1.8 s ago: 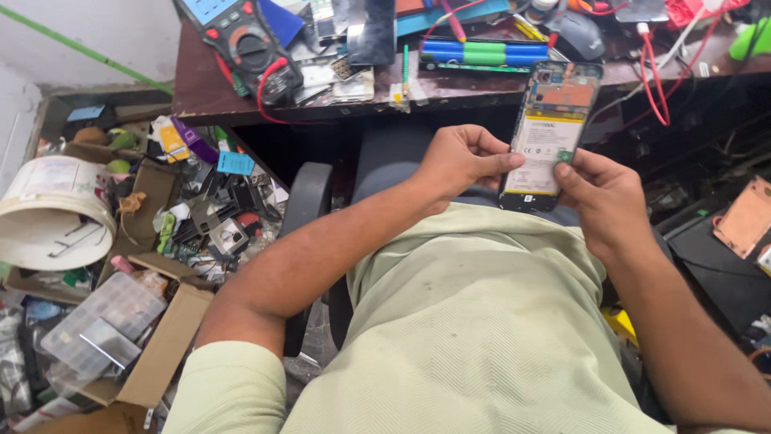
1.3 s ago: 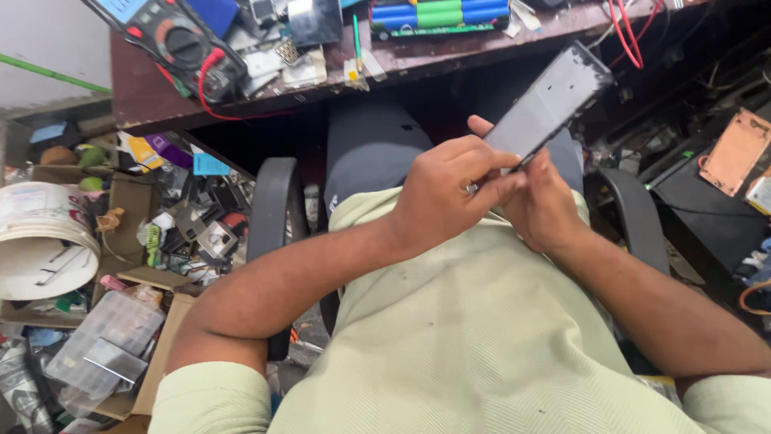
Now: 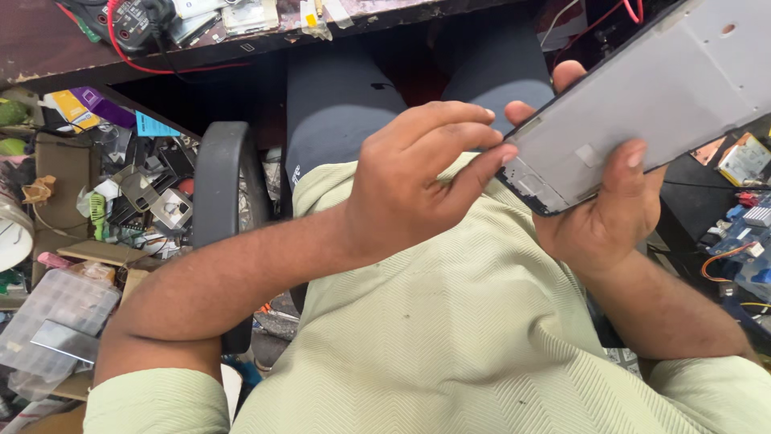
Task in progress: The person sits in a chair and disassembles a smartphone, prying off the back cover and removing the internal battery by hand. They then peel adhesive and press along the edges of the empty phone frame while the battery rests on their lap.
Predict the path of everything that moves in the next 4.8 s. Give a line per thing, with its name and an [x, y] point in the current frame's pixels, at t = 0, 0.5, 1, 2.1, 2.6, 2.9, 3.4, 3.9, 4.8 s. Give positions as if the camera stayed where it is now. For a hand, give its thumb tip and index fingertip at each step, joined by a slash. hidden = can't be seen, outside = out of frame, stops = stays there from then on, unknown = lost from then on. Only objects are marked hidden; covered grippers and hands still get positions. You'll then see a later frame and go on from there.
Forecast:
opened smartphone frame: [657, 96] [612, 118] [593, 103] [582, 113] [614, 105] [607, 107] [627, 102] [604, 102] [602, 103]
left hand: [509, 153]/[495, 130] [493, 132]/[467, 133] [474, 102]/[451, 99] [383, 14]/[391, 61] [481, 113]/[476, 111] [486, 107]/[437, 133] [488, 118]/[463, 124] [495, 110]/[453, 128] [498, 115]/[459, 135]
right hand: [637, 152]/[617, 82] [607, 160]/[614, 99] [545, 134]/[529, 108] [545, 150]/[516, 121] [573, 134]/[560, 98] [542, 154]/[533, 119] [569, 146]/[569, 104] [555, 151]/[541, 120] [556, 152]/[538, 122]

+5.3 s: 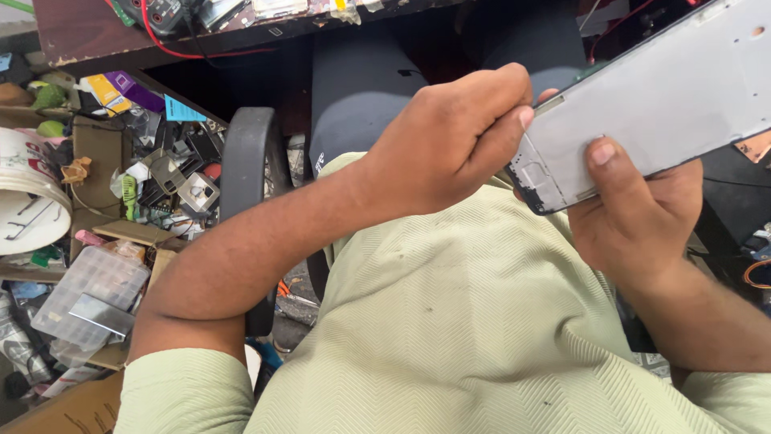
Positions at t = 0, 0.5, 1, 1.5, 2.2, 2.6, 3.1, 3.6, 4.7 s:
opened smartphone frame: [669, 96] [668, 97] [645, 101] [652, 112] [634, 121] [638, 110] [643, 107] [633, 101] [644, 108]
left hand: [536, 109]/[501, 124] [539, 104]/[501, 124] [540, 103]/[488, 128] [548, 106]/[499, 123] [512, 117]/[500, 115] [505, 115]/[504, 100] [506, 106]/[498, 103] [509, 47]/[470, 64] [525, 108]/[522, 107]
right hand: [604, 147]/[594, 108] [599, 145]/[585, 107] [593, 156]/[585, 116] [599, 156]/[599, 120] [561, 161]/[550, 149] [559, 152]/[549, 149] [574, 156]/[565, 132] [576, 149]/[569, 119] [580, 148]/[580, 110]

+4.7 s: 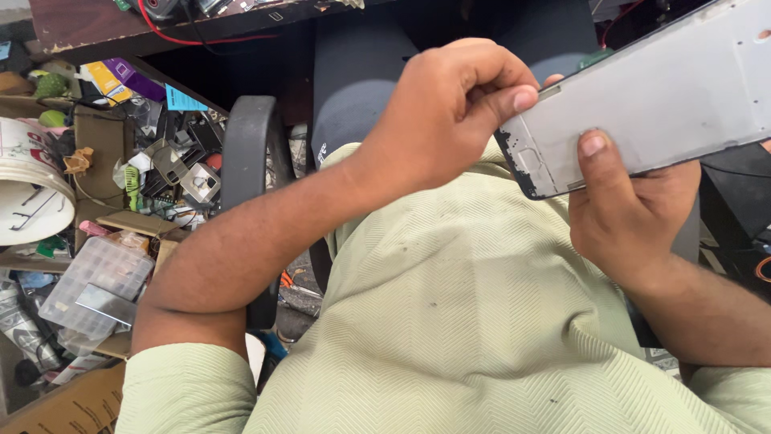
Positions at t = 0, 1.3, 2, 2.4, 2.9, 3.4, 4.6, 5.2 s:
opened smartphone frame: [660, 94] [662, 102] [641, 119] [636, 116] [625, 117] [638, 112] [625, 125] [636, 119]
left hand: [534, 95]/[530, 94] [540, 101]/[512, 116] [524, 124]/[507, 126] [543, 108]/[484, 130] [527, 113]/[474, 134] [514, 123]/[501, 117] [528, 124]/[502, 128] [534, 120]/[522, 116]
right hand: [590, 136]/[592, 97] [608, 154]/[603, 121] [600, 171]/[595, 132] [574, 174]/[563, 158] [557, 175]/[543, 152] [569, 171]/[554, 136] [556, 183]/[541, 166] [568, 177]/[558, 136]

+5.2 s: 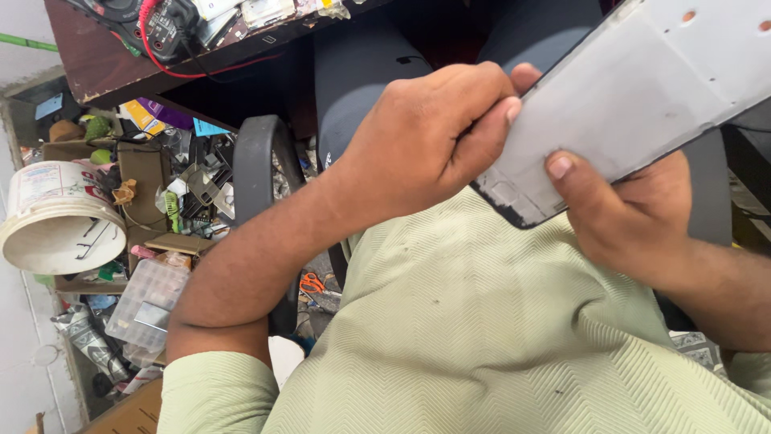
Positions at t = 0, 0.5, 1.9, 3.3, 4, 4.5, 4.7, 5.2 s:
opened smartphone frame: [624, 94] [623, 91] [596, 102] [566, 125] [566, 130] [579, 119] [567, 135] [581, 125]
left hand: [514, 109]/[505, 105] [511, 101]/[492, 116] [499, 82]/[490, 92] [490, 99]/[489, 104] [502, 94]/[472, 115] [505, 94]/[486, 110] [508, 87]/[477, 119] [484, 112]/[489, 100]
right hand: [564, 160]/[549, 120] [565, 163]/[546, 134] [556, 175]/[536, 138] [524, 192]/[506, 170] [521, 201]/[502, 178] [529, 191]/[510, 171] [522, 209]/[504, 177] [533, 198]/[514, 161]

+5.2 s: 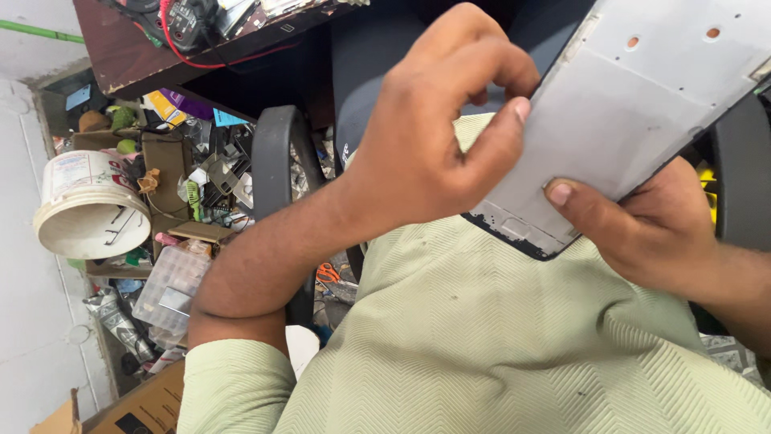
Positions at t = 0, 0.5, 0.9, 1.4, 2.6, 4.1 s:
opened smartphone frame: [614, 116] [594, 129] [592, 130] [621, 120] [596, 113] [603, 111]
left hand: [510, 103]/[516, 90] [523, 72]/[503, 92] [523, 99]/[510, 93] [537, 97]/[526, 93] [518, 84]/[504, 72] [519, 92]/[520, 78]
right hand: [558, 193]/[539, 154] [547, 207]/[529, 188] [544, 206]/[528, 187] [550, 191]/[548, 193] [533, 171]/[542, 182] [551, 190]/[536, 153]

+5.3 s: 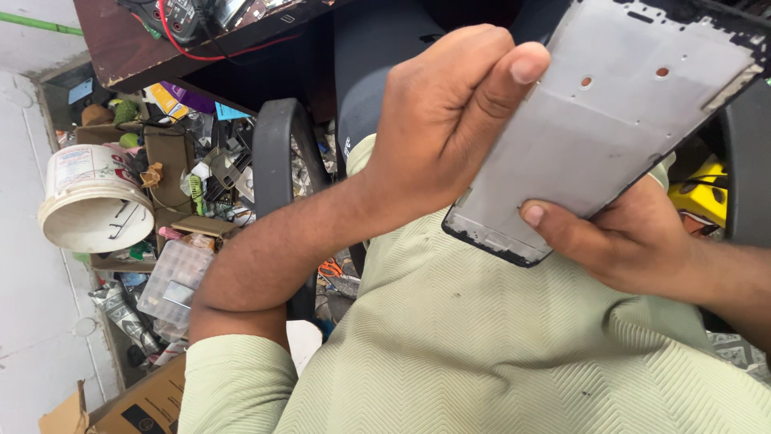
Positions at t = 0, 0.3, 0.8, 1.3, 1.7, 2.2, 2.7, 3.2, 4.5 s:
opened smartphone frame: [583, 137] [605, 122] [576, 144] [588, 143] [582, 149] [580, 151] [583, 151] [573, 141] [563, 158]
left hand: [536, 59]/[506, 94] [533, 79]/[520, 98] [531, 59]/[500, 115] [532, 80]/[518, 95] [535, 66]/[517, 102] [538, 57]/[513, 97] [528, 76]/[511, 100] [511, 66]/[502, 91] [484, 57]/[490, 81]
right hand: [536, 216]/[517, 189] [552, 206]/[533, 172] [531, 230]/[509, 206] [540, 224]/[520, 189] [537, 230]/[516, 206] [534, 233]/[513, 210] [531, 234]/[517, 218] [534, 225]/[513, 195] [535, 242]/[505, 201]

